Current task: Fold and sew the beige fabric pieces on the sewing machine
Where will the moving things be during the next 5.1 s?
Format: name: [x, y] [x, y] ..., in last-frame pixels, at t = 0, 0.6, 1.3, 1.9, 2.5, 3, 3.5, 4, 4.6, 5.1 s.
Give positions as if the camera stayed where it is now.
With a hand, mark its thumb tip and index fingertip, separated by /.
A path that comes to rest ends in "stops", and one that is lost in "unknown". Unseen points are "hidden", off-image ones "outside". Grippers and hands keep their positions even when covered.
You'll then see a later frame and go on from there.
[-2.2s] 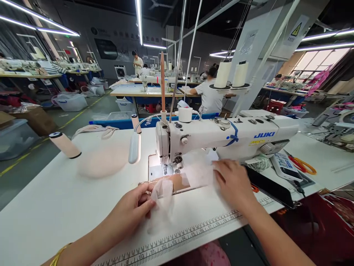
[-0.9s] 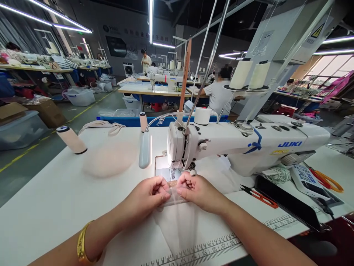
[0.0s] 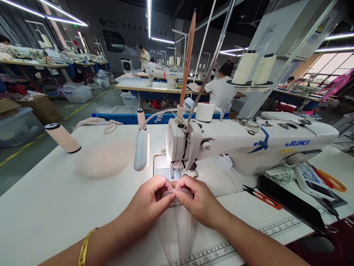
sheer beige fabric piece: [176, 225] [175, 227] [176, 226] [177, 227] [177, 226] [177, 226] [177, 228] [176, 230] [177, 219] [177, 215]
left hand: [176, 193]/[170, 199] [176, 197]/[167, 200] [177, 196]/[169, 191] [179, 196]/[175, 193] [179, 193]/[168, 202] [176, 194]/[169, 202] [178, 195]/[169, 202] [172, 200]/[160, 208] [166, 189]/[169, 199] [167, 188]/[169, 198]
right hand: [176, 192]/[178, 197] [177, 193]/[180, 200] [176, 194]/[175, 194] [174, 193]/[179, 197] [176, 191]/[179, 196] [173, 195]/[175, 192] [174, 196]/[178, 197] [178, 196]/[181, 203] [178, 187]/[178, 188] [182, 187]/[174, 185]

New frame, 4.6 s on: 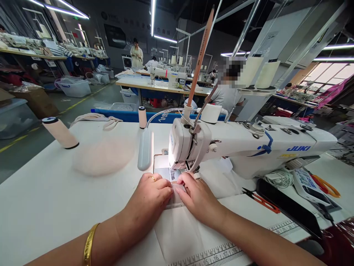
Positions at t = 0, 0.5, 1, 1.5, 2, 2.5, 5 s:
sheer beige fabric piece: [177, 220] [177, 216] [177, 218] [180, 218] [180, 219] [180, 220] [178, 203]
left hand: [166, 189]/[169, 200] [168, 188]/[169, 198] [173, 187]/[166, 196] [176, 188]/[170, 202] [177, 189]/[175, 199] [177, 191]/[170, 198] [179, 191]/[176, 195]

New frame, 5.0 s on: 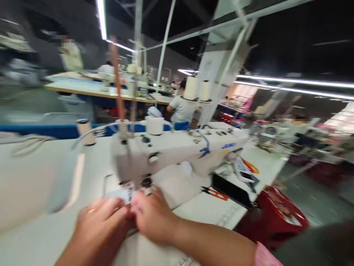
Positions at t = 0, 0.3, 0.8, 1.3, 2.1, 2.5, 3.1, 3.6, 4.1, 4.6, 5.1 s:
sheer beige fabric piece: [133, 238] [128, 256] [129, 253] [130, 246] [122, 229] [128, 211] [129, 209] [124, 236] [126, 229] [127, 224] [126, 223]
left hand: [132, 221]/[129, 228] [123, 225]/[128, 234] [121, 225]/[128, 231] [119, 228]/[129, 221] [111, 227]/[112, 237] [112, 222]/[118, 227] [127, 217]/[136, 213] [123, 240]/[121, 258] [119, 229]/[126, 241] [118, 228]/[123, 239] [116, 225]/[122, 234]
right hand: [133, 210]/[130, 213] [134, 212]/[132, 217] [141, 213]/[128, 221] [140, 207]/[131, 212] [133, 224]/[132, 233] [136, 203]/[134, 218] [137, 202]/[133, 216] [123, 246]/[142, 248] [131, 230]/[142, 235] [134, 232]/[139, 233] [135, 228]/[132, 231]

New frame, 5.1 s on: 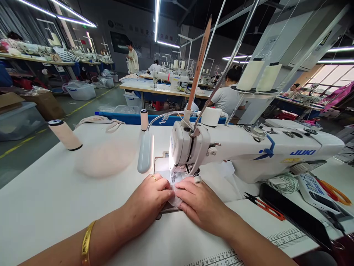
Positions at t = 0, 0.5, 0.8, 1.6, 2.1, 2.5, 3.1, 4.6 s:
sheer beige fabric piece: [174, 194] [173, 192] [173, 190] [173, 181] [169, 188] [175, 198] [172, 193] [172, 184]
left hand: [168, 192]/[171, 201] [168, 199]/[173, 209] [165, 196]/[170, 206] [168, 182]/[171, 187] [170, 196]/[159, 196] [168, 196]/[168, 206] [166, 187]/[171, 193] [167, 193]/[166, 204]
right hand: [181, 201]/[178, 201] [183, 201]/[181, 209] [182, 199]/[181, 205] [183, 189]/[175, 187] [179, 197]/[170, 190] [188, 202]/[183, 209] [190, 196]/[179, 200] [187, 194]/[185, 204]

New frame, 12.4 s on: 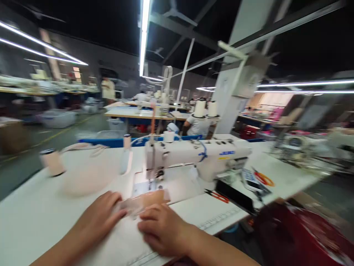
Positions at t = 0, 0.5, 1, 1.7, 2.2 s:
sheer beige fabric piece: [132, 209] [141, 206] [150, 203] [148, 215] [147, 202]

